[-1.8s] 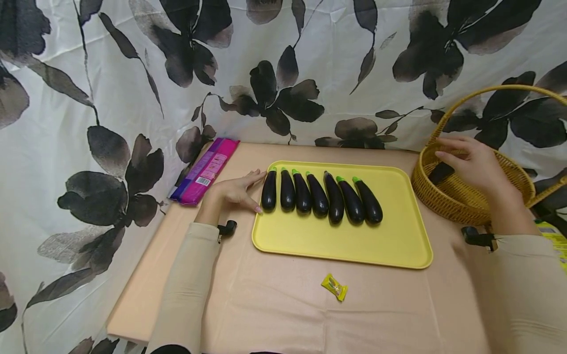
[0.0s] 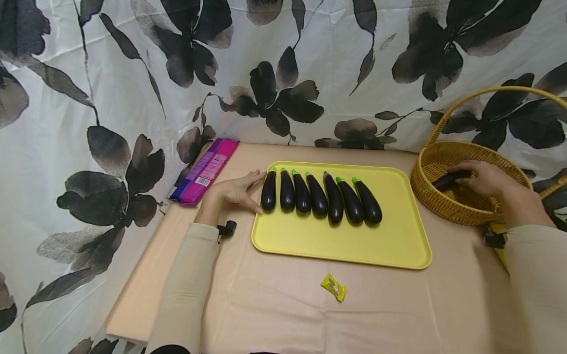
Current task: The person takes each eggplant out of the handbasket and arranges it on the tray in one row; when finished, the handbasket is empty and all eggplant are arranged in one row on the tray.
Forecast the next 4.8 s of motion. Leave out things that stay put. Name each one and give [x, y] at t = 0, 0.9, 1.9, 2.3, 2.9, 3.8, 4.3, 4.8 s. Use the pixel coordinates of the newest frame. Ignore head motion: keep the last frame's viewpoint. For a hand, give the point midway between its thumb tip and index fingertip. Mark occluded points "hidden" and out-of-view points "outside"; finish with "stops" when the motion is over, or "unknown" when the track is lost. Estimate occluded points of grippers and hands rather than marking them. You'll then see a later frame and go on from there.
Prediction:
dark purple eggplant: [450, 179] [457, 181] [458, 175] [457, 166] [438, 165] [394, 187] [390, 202] [388, 208]
right hand: [456, 174] [458, 173] [454, 164] [452, 154] [434, 156] [387, 179] [382, 192] [382, 199]

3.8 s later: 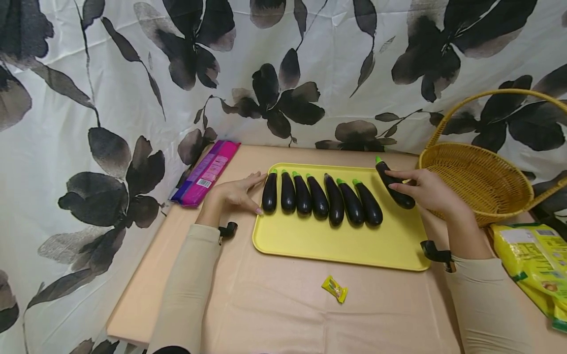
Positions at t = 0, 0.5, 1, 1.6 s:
dark purple eggplant: [394, 186] [391, 201] [389, 208] hidden
right hand: [387, 179] [382, 193] [382, 200] unknown

